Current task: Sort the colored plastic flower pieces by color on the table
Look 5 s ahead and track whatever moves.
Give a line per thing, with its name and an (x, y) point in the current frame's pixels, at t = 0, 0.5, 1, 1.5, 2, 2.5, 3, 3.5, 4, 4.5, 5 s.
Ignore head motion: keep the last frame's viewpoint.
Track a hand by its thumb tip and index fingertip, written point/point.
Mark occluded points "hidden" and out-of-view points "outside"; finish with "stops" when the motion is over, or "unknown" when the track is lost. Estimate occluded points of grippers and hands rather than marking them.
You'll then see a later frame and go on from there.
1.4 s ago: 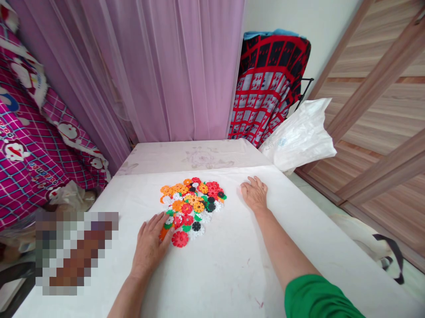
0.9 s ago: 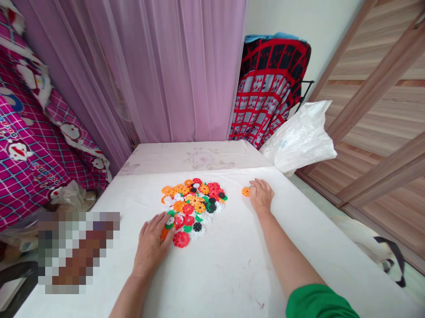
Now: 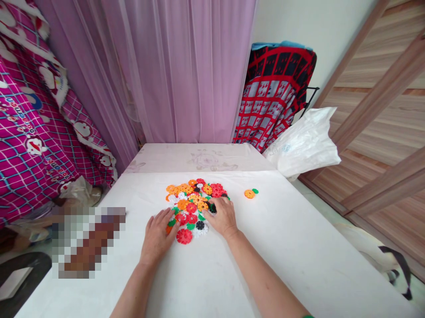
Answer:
orange plastic flower piece: (203, 206) (204, 205) (252, 192) (250, 192) (250, 191) (248, 193) (248, 193) (248, 193) hidden hidden hidden
orange plastic flower piece: hidden hidden hidden hidden hidden (197, 200) (197, 200) (251, 191) (249, 191) stops
right hand: (205, 210)/(208, 203) (202, 209)/(205, 201) (251, 194)/(257, 188) (250, 194)/(255, 188) (249, 194)/(254, 188) (227, 197)/(224, 197) (197, 204)/(196, 196) (249, 192)/(250, 190) (249, 193)/(250, 191) (250, 196)/(249, 194) (182, 248)/(169, 238)

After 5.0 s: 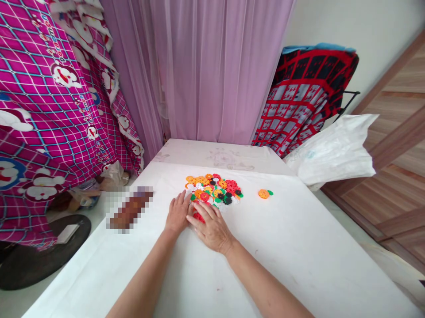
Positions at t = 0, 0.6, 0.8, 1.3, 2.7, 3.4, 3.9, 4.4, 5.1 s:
red plastic flower piece: (198, 216) (198, 216) (198, 218) (199, 218) (272, 207) (272, 207) (272, 207) hidden hidden
red plastic flower piece: hidden hidden hidden hidden (197, 217) (197, 217) (200, 216) (273, 205) (272, 206)
left hand: (192, 204)/(191, 195) (183, 212)/(188, 205) (183, 217)/(188, 209) stops
right hand: (197, 226)/(187, 216) (207, 223)/(205, 216) (198, 222)/(201, 216) (199, 220)/(202, 214) (270, 209)/(275, 204) (198, 223)/(194, 216) (200, 221)/(199, 209) (274, 207)/(286, 201) (271, 208)/(280, 201)

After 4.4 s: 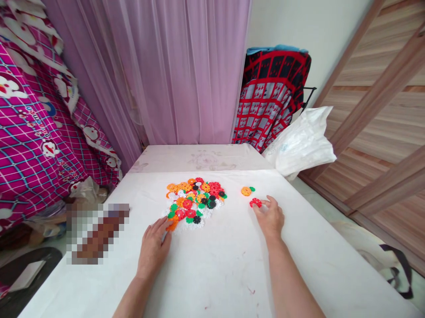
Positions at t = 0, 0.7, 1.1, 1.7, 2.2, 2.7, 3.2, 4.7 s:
red plastic flower piece: (191, 213) (191, 213) (191, 213) (190, 214) (234, 202) (256, 204) stops
right hand: (257, 204)/(267, 196) (255, 205)/(262, 197) (232, 209)/(229, 206) (188, 216)/(192, 209) (232, 205)/(239, 195) (254, 204)/(263, 197) (254, 205)/(261, 197) (256, 194)/(253, 191)

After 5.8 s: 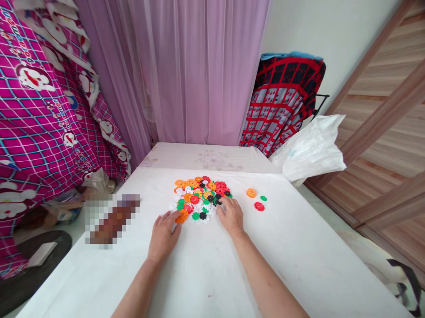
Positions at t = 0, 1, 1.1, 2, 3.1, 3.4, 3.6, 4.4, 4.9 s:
green plastic flower piece: (195, 216) (202, 210) (217, 202) (250, 198) (265, 196) stops
white plastic flower piece: hidden hidden hidden hidden hidden hidden hidden (232, 215) (245, 214)
right hand: (220, 205)/(218, 201) (203, 213)/(202, 204) (217, 207)/(220, 198) (248, 200)/(255, 193) (263, 199)/(267, 191) (271, 198)/(272, 195) (257, 203)/(256, 202) (232, 217)/(234, 211) (244, 216)/(245, 211)

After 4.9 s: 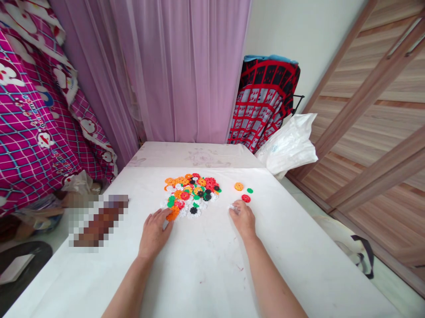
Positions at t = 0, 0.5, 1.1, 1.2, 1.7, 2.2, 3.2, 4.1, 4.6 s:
white plastic flower piece: hidden hidden (203, 207) (203, 206) (205, 207) (236, 204) stops
right hand: (232, 210)/(233, 205) (234, 208)/(235, 203) (206, 212)/(205, 207) (203, 210)/(204, 205) (206, 212)/(208, 202) (235, 206)/(241, 198) (233, 206)/(235, 200) (196, 203)/(197, 196) (205, 202)/(204, 202)

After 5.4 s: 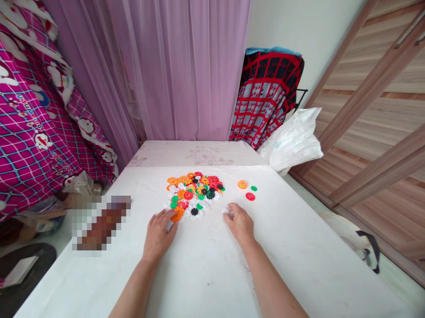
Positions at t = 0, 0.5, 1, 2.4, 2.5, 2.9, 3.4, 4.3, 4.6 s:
white plastic flower piece: (226, 210) (242, 203) (241, 204) (241, 205) (241, 205) hidden hidden hidden hidden
white plastic flower piece: hidden hidden hidden (204, 204) (205, 203) (243, 201) (241, 203) stops
right hand: (226, 215)/(227, 207) (244, 205)/(250, 196) (241, 205)/(245, 196) (203, 206)/(204, 196) (203, 207)/(205, 196) (241, 202)/(248, 194) (241, 204)/(245, 194) (229, 207)/(227, 204) (206, 209)/(208, 203)

